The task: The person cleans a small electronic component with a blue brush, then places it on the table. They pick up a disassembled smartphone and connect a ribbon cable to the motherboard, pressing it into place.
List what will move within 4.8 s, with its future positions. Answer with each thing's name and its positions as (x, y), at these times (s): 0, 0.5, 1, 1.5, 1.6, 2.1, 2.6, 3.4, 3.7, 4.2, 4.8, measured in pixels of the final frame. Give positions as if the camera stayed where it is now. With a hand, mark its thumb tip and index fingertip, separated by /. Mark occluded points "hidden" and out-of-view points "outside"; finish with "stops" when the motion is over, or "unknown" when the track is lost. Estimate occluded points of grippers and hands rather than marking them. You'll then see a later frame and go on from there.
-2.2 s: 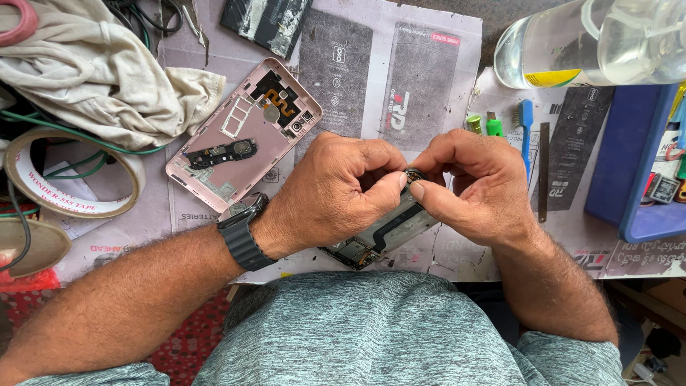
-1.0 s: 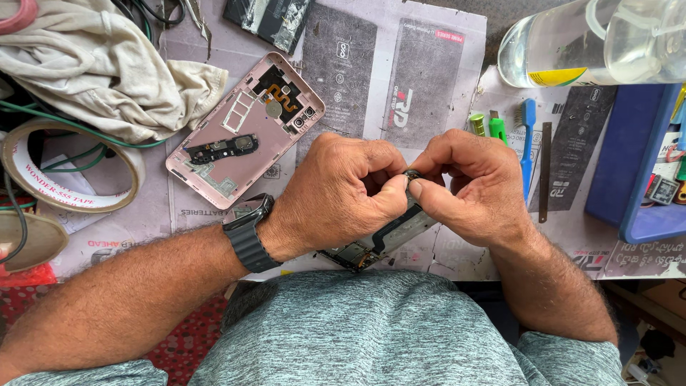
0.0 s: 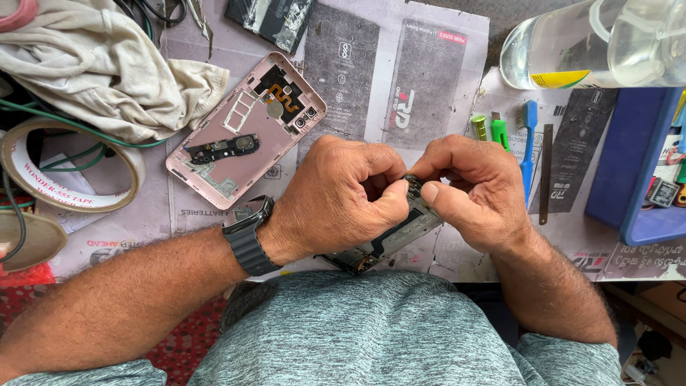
disassembled smartphone chassis: (383, 223) (380, 222) (387, 212) (383, 216) (383, 216) (385, 208) (387, 202) (384, 208) (381, 211) stops
left hand: (404, 187)/(398, 187) (402, 185)/(390, 191) (401, 182)/(412, 171) (401, 189)/(406, 181) (400, 188)/(406, 180) (400, 166)/(407, 164) (404, 160)/(410, 156) (404, 164)/(401, 172) (401, 164)/(394, 172) (403, 168)/(398, 174) (402, 174)/(396, 178)
right hand: (430, 191)/(421, 182) (423, 193)/(416, 180) (429, 178)/(424, 164) (422, 178)/(424, 169) (422, 177)/(424, 168) (430, 180)/(421, 154) (425, 168)/(416, 144) (420, 179)/(416, 161) (420, 184)/(414, 165) (417, 174)/(419, 167) (421, 169)/(419, 171)

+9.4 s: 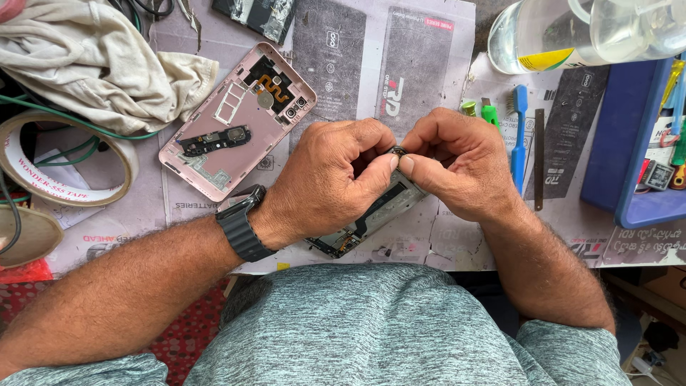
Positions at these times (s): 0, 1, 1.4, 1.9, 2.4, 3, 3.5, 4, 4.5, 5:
disassembled smartphone chassis: (368, 204) (370, 202) (369, 199) (369, 198) (374, 197) (371, 204) (407, 219) (393, 217) (384, 217) (383, 195)
left hand: (391, 159)/(388, 160) (392, 158)/(388, 160) (397, 158)/(388, 158) (398, 151)/(387, 158) (397, 146)/(391, 152) (394, 153)/(390, 156) (420, 245)/(407, 147) (371, 230)/(399, 150) (349, 211)/(434, 173) (288, 108)/(289, 85)
right hand: (407, 163)/(410, 156) (407, 162)/(410, 155) (414, 163)/(411, 149) (423, 171)/(411, 150) (432, 177)/(411, 149) (421, 183)/(402, 144) (430, 174)/(411, 128) (427, 211)/(419, 148) (399, 242)/(423, 186) (384, 239)/(425, 188)

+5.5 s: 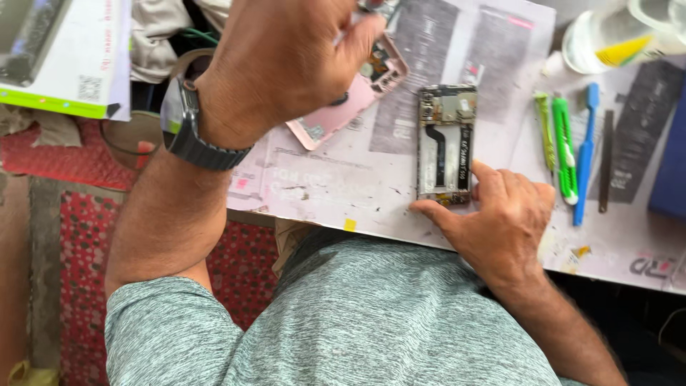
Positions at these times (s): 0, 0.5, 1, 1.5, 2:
small black loudspeaker module: (334, 100) (328, 98) (325, 101) (354, 111) (396, 122)
left hand: (367, 29)/(372, 15) (319, 91)/(327, 80) (316, 106)/(328, 80) (348, 118)/(353, 104) (393, 130)/(394, 123)
right hand: (412, 208)/(469, 172) (445, 187)/(492, 159) (459, 182)/(501, 157) (464, 206)/(470, 158) (436, 174)/(452, 152)

